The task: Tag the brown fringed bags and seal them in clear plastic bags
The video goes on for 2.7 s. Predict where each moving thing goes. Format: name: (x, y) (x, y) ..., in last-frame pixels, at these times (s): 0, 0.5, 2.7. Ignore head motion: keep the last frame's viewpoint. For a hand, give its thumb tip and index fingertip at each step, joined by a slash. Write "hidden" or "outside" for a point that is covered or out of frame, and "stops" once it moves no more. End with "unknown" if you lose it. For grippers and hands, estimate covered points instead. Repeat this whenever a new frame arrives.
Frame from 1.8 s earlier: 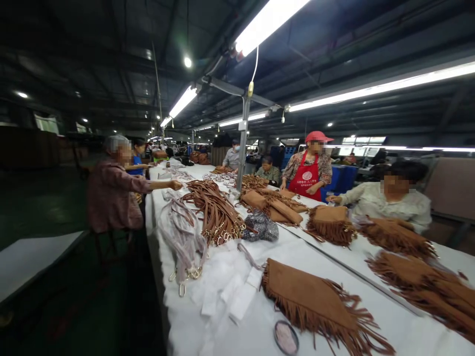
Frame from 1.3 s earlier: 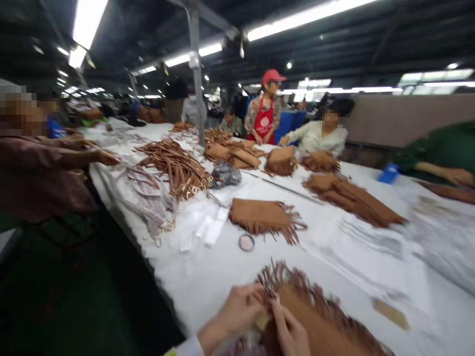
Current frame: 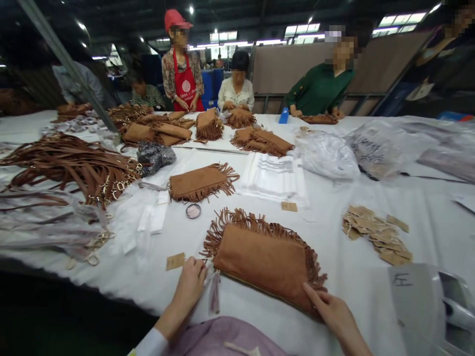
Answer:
brown paper hang tag: (175, 261) (175, 261) (202, 263)
left hand: (206, 265)/(207, 270) (227, 257)/(232, 263) unknown
right hand: (305, 283)/(308, 300) (300, 279)/(286, 284) (321, 262)/(317, 249)

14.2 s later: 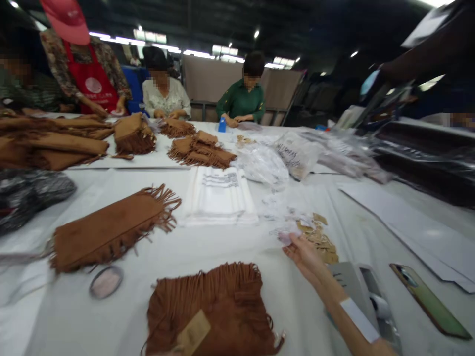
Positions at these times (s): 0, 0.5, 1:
brown fringed bag: hidden (216, 322) (214, 337)
brown paper hang tag: hidden (191, 321) (140, 339)
small translucent plastic packet: (286, 236) (287, 281) (182, 335)
right hand: (290, 234)/(289, 236) (298, 283)/(294, 276) outside

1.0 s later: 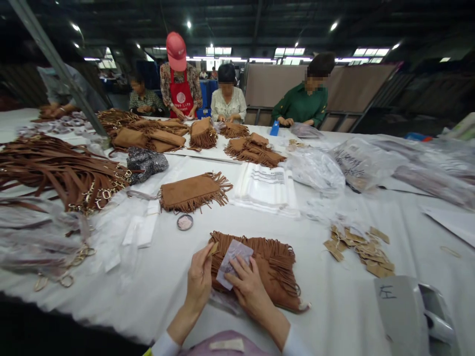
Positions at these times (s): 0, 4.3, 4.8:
clear plastic bag with printed text: hidden (273, 172) (269, 189)
left hand: (209, 257)/(211, 243) (268, 182)/(264, 180) (248, 169)/(246, 167)

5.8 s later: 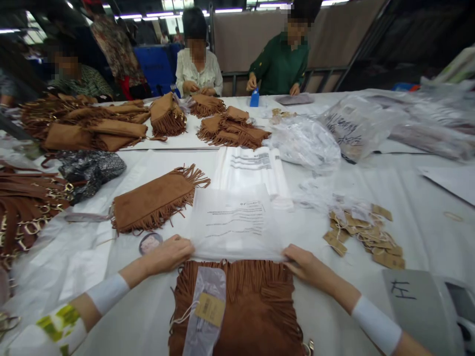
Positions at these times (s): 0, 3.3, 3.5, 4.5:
brown fringed bag: (241, 311) (228, 310) (232, 323) (231, 309)
brown paper hang tag: (210, 310) (198, 288) (204, 303) (199, 296)
small translucent plastic packet: (205, 314) (195, 308) (202, 327) (199, 318)
clear plastic bag with printed text: (234, 223) (226, 272) (231, 284) (229, 286)
left hand: (187, 250)/(188, 256) (160, 311)/(167, 308) (165, 315)/(171, 309) (162, 352)/(172, 327)

